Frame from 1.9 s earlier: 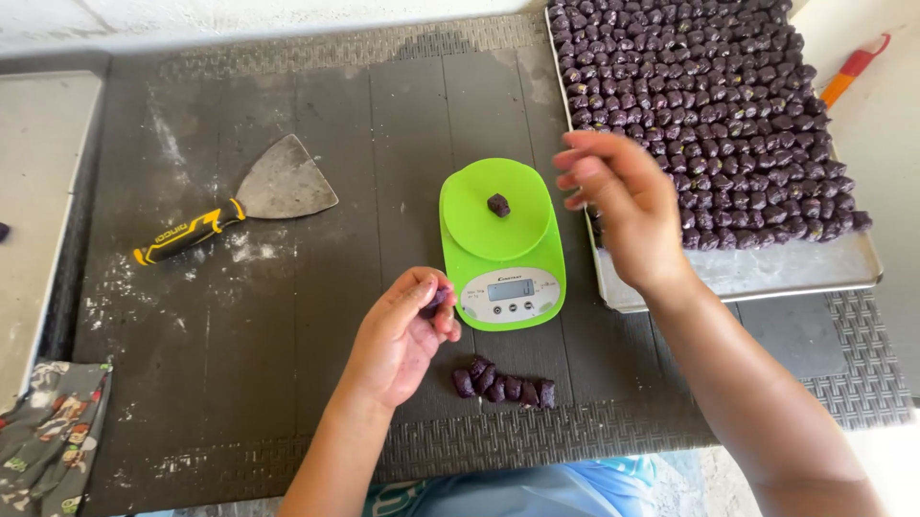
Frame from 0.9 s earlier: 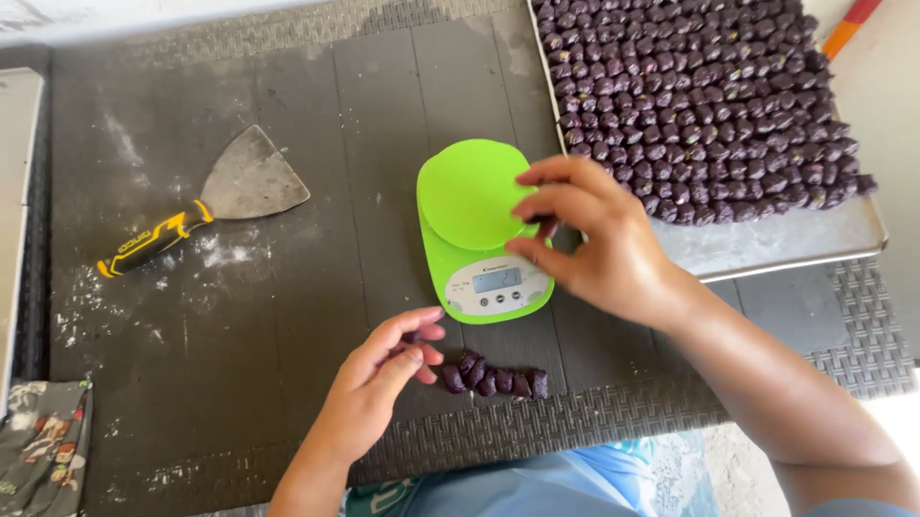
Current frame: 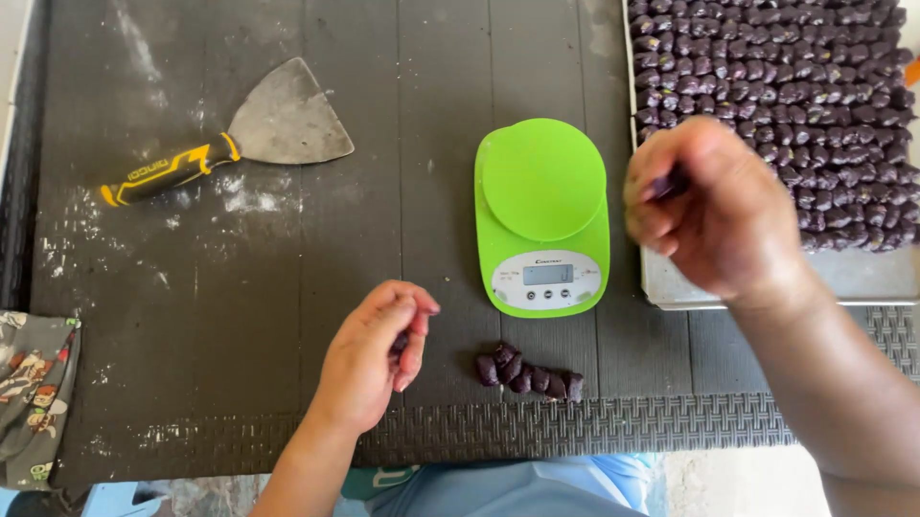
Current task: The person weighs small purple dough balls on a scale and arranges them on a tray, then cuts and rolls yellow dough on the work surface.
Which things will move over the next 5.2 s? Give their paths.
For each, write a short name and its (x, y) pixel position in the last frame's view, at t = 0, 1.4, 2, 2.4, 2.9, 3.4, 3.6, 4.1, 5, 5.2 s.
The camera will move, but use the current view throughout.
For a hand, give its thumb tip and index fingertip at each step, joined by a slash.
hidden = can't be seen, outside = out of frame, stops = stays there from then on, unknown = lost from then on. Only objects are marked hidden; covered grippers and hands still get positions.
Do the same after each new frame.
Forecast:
purple dough ball: (667, 182) (572, 171) (747, 254) (665, 230) (667, 233) stops
small purple dough scrap: (400, 343) (455, 360) (479, 230) (493, 155) hidden hidden hidden (470, 327) (425, 363) (421, 366)
purple dough piece: (487, 371) (487, 371) (521, 240) (538, 169) (528, 172) (547, 244) (558, 287) (567, 206) stops
left hand: (410, 302)/(432, 315) (432, 321)/(467, 353) (525, 259)/(538, 230) (504, 188)/(526, 132) (468, 236)/(480, 241) (537, 266)/(530, 252) (538, 269)/(535, 265) (518, 327)/(521, 310) (459, 354)/(456, 352) (454, 359)/(452, 355)
right hand: (699, 143)/(660, 183) (576, 187)/(557, 142) (726, 268)/(721, 241) (669, 248)/(676, 226) (526, 187)/(521, 144) (529, 273)/(518, 241) (545, 277)/(540, 256) (552, 216)/(549, 194) (561, 165)/(561, 176) (532, 146)/(519, 146)

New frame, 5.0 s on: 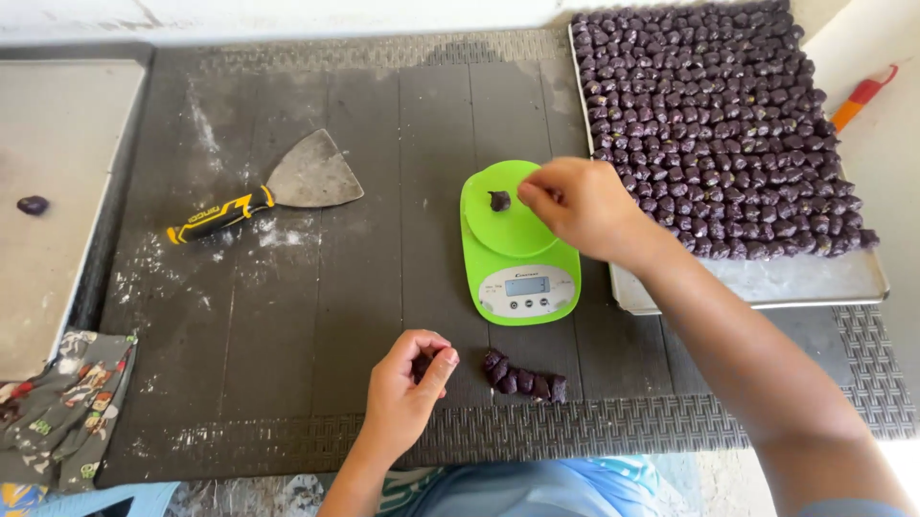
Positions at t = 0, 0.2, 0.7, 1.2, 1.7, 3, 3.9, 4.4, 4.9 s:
small purple dough scrap: (421, 365) (417, 366) hidden hidden hidden hidden (406, 374) (405, 345) hidden
purple dough piece: (492, 359) (492, 359) (492, 359) (492, 359) (483, 359) (505, 209) (505, 209) (545, 238) (589, 270)
left hand: (451, 356)/(448, 356) (446, 359)/(445, 357) (412, 341)/(430, 373) (466, 367)/(476, 351) (474, 369)/(488, 344) (530, 399)/(544, 346) (438, 378)/(438, 374) (434, 337)/(439, 326) (473, 358)/(480, 337)
right hand: (524, 191)/(527, 201) (501, 179)/(493, 182) (548, 177)/(538, 165) (492, 215)/(504, 219) (716, 342)/(693, 370) (547, 404)/(527, 375) (566, 188)/(541, 174) (487, 237)/(493, 239) (588, 280)/(576, 262)

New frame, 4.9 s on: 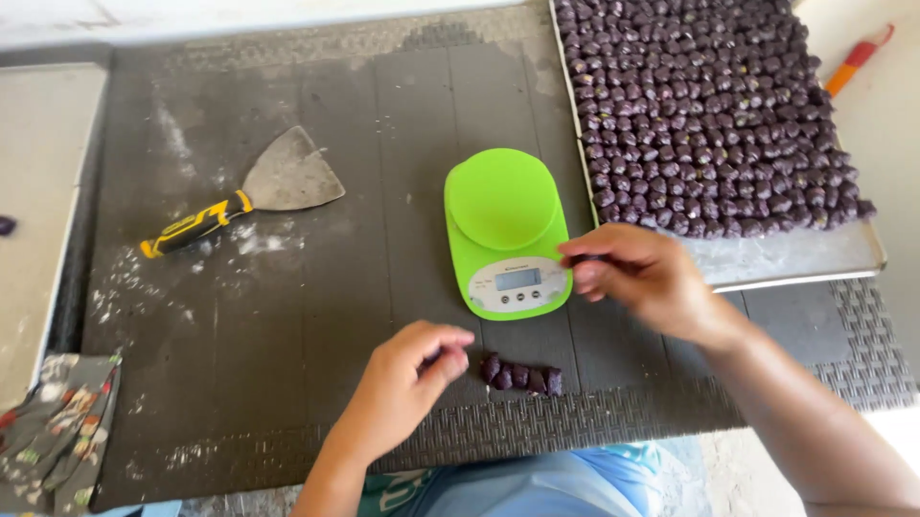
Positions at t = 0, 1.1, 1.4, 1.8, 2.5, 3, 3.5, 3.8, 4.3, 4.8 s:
purple dough piece: (578, 260) (674, 231) hidden hidden hidden hidden hidden hidden hidden hidden
purple dough piece: (490, 369) (490, 369) (490, 369) hidden hidden (681, 233) (682, 239) stops
purple dough piece: (503, 378) (463, 365) (452, 361) (419, 351) (437, 354) (503, 195) (501, 194) (469, 208) (510, 230) (504, 194)
purple dough piece: (520, 376) (486, 324) (470, 358) (452, 348) stops
left hand: (463, 357)/(470, 336) (483, 303)/(488, 266) (477, 369)/(464, 352) (436, 352)/(436, 320) (465, 380)/(451, 348) (509, 211)/(513, 184) (406, 239)/(424, 245) (428, 230)/(440, 222) (489, 242)/(491, 233) (441, 277)/(442, 255)
right hand: (577, 270)/(563, 253) (666, 248)/(676, 207) (640, 227)/(637, 182) (502, 189)/(471, 183) (771, 214)/(778, 267) (672, 249)/(686, 214) (570, 202)/(559, 181) (462, 222)/(455, 195) (493, 252)/(494, 226) (493, 214)/(493, 187)

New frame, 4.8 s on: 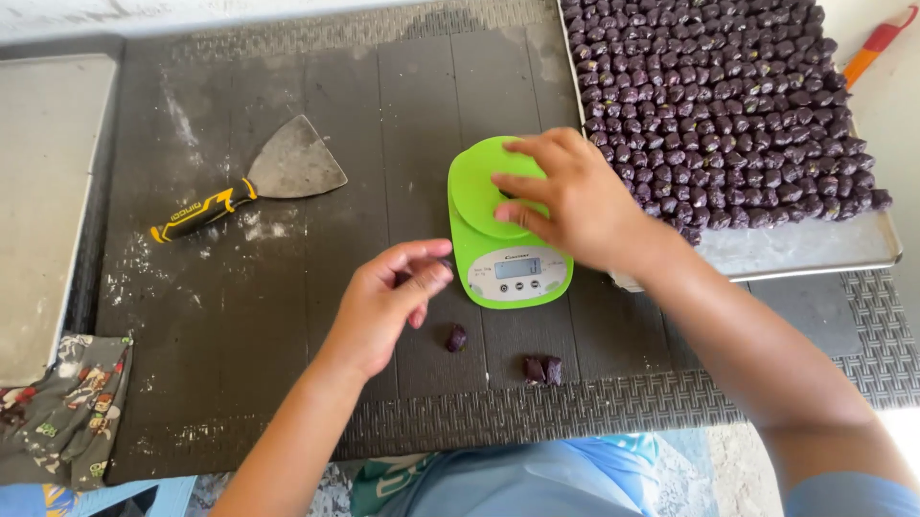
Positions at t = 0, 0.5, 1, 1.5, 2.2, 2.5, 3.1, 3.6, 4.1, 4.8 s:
small purple dough scrap: hidden (453, 355) (415, 346) (448, 356) (494, 370) (476, 368) (443, 365) hidden hidden hidden
purple dough piece: (507, 188) (516, 189) hidden hidden (715, 226) (709, 226) hidden hidden hidden hidden
purple dough piece: (456, 339) (456, 339) (456, 339) (463, 338) (514, 190) (514, 190) (508, 189) (558, 190) (502, 186) hidden
purple dough piece: (533, 369) (533, 369) (533, 369) (533, 369) (533, 369) (533, 369) (533, 369) (535, 378) (412, 362) (462, 219)
left hand: (444, 271)/(447, 250) (501, 363)/(501, 361) (417, 314)/(429, 339) (464, 357)/(458, 328) (504, 391)/(517, 363) (518, 390)/(523, 364) (469, 360)/(476, 352) (539, 395)/(524, 376) (422, 365)/(416, 360) (469, 229)/(465, 205)
right hand: (497, 209)/(497, 181) (526, 335)/(523, 331) (500, 199)/(515, 207) (767, 258)/(740, 249) (717, 246)/(713, 217) (531, 392)/(518, 365) (492, 204)/(516, 192) (550, 168)/(531, 181) (536, 120)/(530, 108) (529, 234)/(517, 217)

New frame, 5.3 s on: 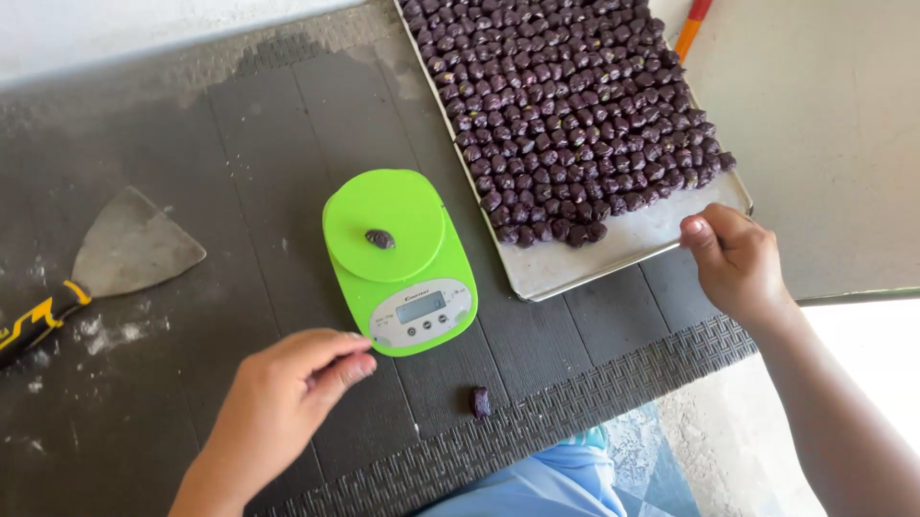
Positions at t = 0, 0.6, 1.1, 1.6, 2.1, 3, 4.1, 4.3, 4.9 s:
small purple dough scrap: hidden hidden hidden hidden (335, 397) (364, 401) (355, 416) (348, 413) (388, 399)
purple dough piece: (379, 238) (379, 238) (368, 252) (655, 236) (626, 221) hidden hidden hidden hidden
purple dough piece: (480, 402) (480, 402) (478, 404) (372, 246) (376, 236) (376, 236) (368, 241) (416, 321) (568, 252)
left hand: (369, 373)/(371, 348) (324, 456)/(336, 440) (465, 417)/(447, 372) (378, 256)/(383, 230) (341, 426)/(351, 389) (370, 425)/(369, 403) (370, 434)/(356, 423) (353, 423)/(346, 393) (403, 416)/(399, 394)
right hand: (691, 221)/(690, 247) (595, 241)/(608, 209) (357, 274)/(353, 258) (639, 248)/(624, 229) (641, 238)/(623, 206) (410, 303)/(393, 301) (369, 246)/(361, 233) (420, 343)/(394, 327) (693, 191)/(683, 237)

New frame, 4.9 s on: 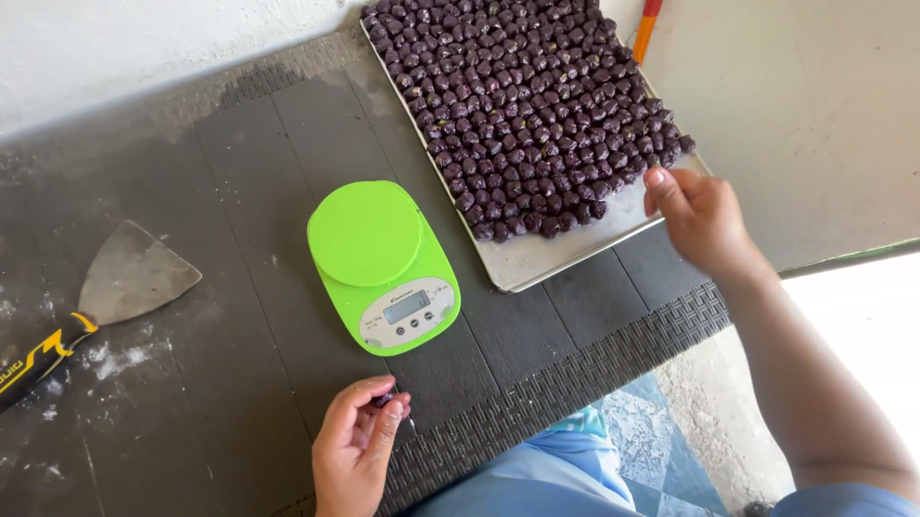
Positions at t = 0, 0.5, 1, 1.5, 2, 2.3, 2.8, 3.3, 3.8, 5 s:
small purple dough scrap: (384, 398) (383, 332) (366, 256) stops
purple dough piece: (540, 240) (619, 200) (614, 206) (614, 206) (614, 206) hidden hidden hidden hidden hidden
left hand: (396, 411)/(391, 390) (389, 343)/(387, 324) (241, 384)/(257, 354) (81, 451)/(79, 433) (316, 475)/(221, 445) (362, 458)/(310, 398) (290, 409)/(313, 357) (346, 399)/(330, 373) (432, 339)/(501, 294) (307, 297)/(417, 261)
right hand: (652, 171)/(651, 216) (619, 210)/(616, 188) (614, 221)/(620, 181) (613, 222)/(619, 187) (627, 226)/(658, 168) (493, 241)/(477, 209) (323, 419)/(301, 394) (549, 224)/(558, 212) (382, 502)/(317, 374) (488, 320)/(463, 304)

